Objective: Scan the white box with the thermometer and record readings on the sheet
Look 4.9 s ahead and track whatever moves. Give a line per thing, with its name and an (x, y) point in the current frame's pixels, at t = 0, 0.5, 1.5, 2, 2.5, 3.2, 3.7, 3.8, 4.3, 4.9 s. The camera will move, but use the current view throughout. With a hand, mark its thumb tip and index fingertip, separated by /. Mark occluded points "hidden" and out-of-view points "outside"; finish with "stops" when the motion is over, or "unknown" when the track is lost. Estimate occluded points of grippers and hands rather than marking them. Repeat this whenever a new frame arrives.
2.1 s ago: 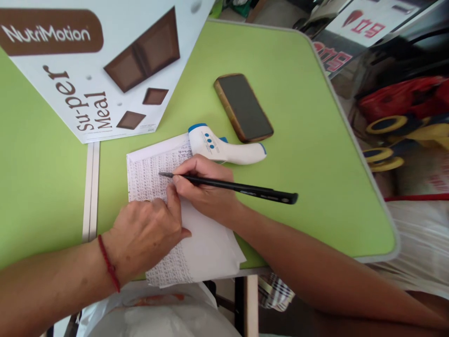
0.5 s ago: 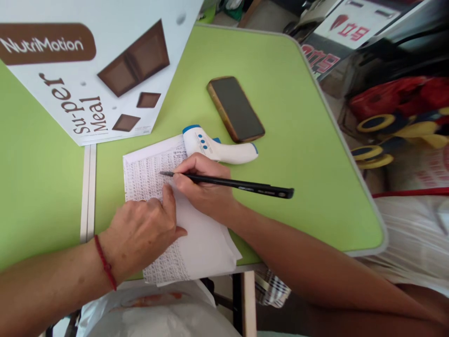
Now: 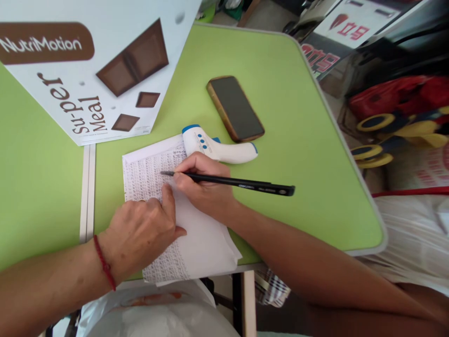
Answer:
black pen: (228, 182) (225, 183) (222, 184) (224, 185) (227, 184) (227, 184) (233, 189) (238, 191) (199, 211) (200, 254)
white and blue infrared thermometer: (214, 150) (214, 150) (214, 150) (214, 150) (214, 150) (214, 150) (214, 150) (214, 150) (214, 150) (200, 146)
white NutriMotion box: (98, 67) (98, 67) (98, 67) (98, 67) (98, 67) (98, 67) (98, 67) (98, 67) (98, 67) (81, 57)
right hand: (178, 175)/(180, 180) (175, 176)/(177, 182) (173, 179)/(174, 185) (174, 179)/(176, 184) (176, 179)/(179, 184) (177, 178)/(179, 182) (178, 178)/(179, 182) (179, 176)/(177, 179) (188, 178)/(180, 177) (212, 160)/(202, 139)

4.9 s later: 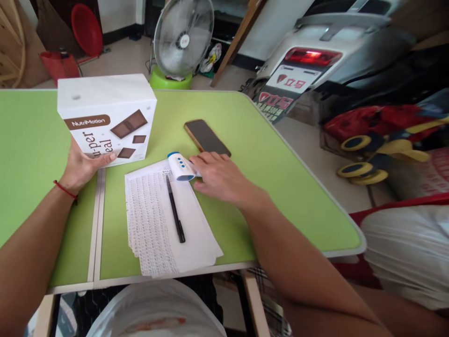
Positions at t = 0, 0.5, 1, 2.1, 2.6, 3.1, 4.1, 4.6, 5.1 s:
white and blue infrared thermometer: (187, 168) (193, 177) (171, 189) (170, 190) (170, 190) (169, 189) (169, 190) (169, 190) (178, 173)
white NutriMotion box: (108, 121) (114, 118) (139, 139) (144, 140) (144, 140) (145, 140) (144, 140) (143, 140) (124, 121)
left hand: (118, 154)/(103, 127) (115, 150)/(108, 135) (135, 164)/(128, 147) (138, 166)/(130, 152) (139, 166)/(131, 153) (139, 166)/(130, 153) (139, 165)/(129, 151) (139, 166)/(129, 151) (125, 155)/(110, 134)
right hand: (199, 178)/(190, 163) (172, 192)/(176, 179) (155, 207)/(159, 201) (153, 208)/(159, 216) (152, 208)/(158, 215) (154, 207)/(158, 213) (152, 210)/(156, 208) (152, 211)/(155, 206) (167, 193)/(171, 185)

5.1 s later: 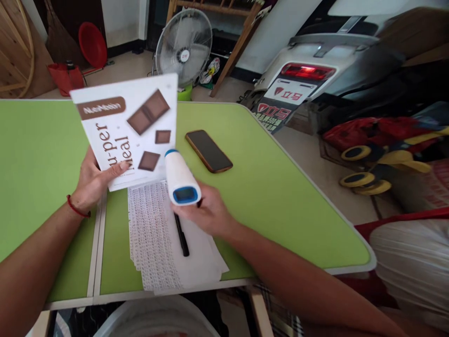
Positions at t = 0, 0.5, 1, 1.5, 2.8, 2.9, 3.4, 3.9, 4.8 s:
black pen: (179, 226) (179, 226) (179, 226) (192, 203) (201, 196) (199, 196) stops
white and blue infrared thermometer: (182, 184) (186, 175) (195, 179) stops
white NutriMotion box: (129, 131) (91, 119) (104, 126) stops
left hand: (128, 164)/(114, 143) (106, 151)/(81, 129) unknown
right hand: (171, 204)/(174, 196) (187, 187)/(188, 181) (181, 190)/(184, 183) (185, 189)/(174, 182) (171, 196)/(171, 196) stops

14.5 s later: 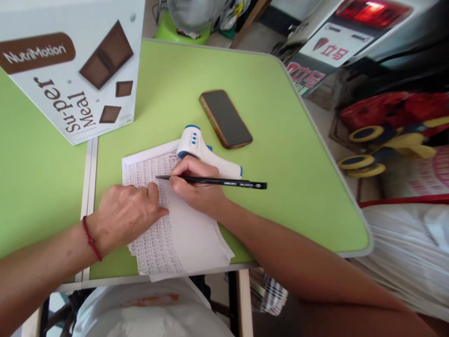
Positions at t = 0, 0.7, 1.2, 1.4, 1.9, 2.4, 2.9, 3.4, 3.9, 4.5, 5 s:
black pen: (211, 182) (201, 195) (176, 191) (176, 191) (176, 191) hidden hidden hidden hidden hidden hidden
white and blue infrared thermometer: (205, 154) (205, 154) (205, 154) (192, 150) (216, 194) (177, 198) (174, 207) (176, 207) (177, 212) stops
white NutriMotion box: (78, 69) (78, 69) (68, 65) (64, 64) (106, 93) (134, 113) (139, 117) (135, 115) stops
left hand: (161, 210)/(144, 202) (159, 182)/(146, 161) unknown
right hand: (173, 179)/(177, 184) (178, 176)/(167, 175) (196, 164)/(191, 147) (195, 165)/(196, 155) (170, 209)/(174, 191) (151, 209)/(152, 203) (148, 213)/(150, 210) (147, 212)/(151, 212) stops

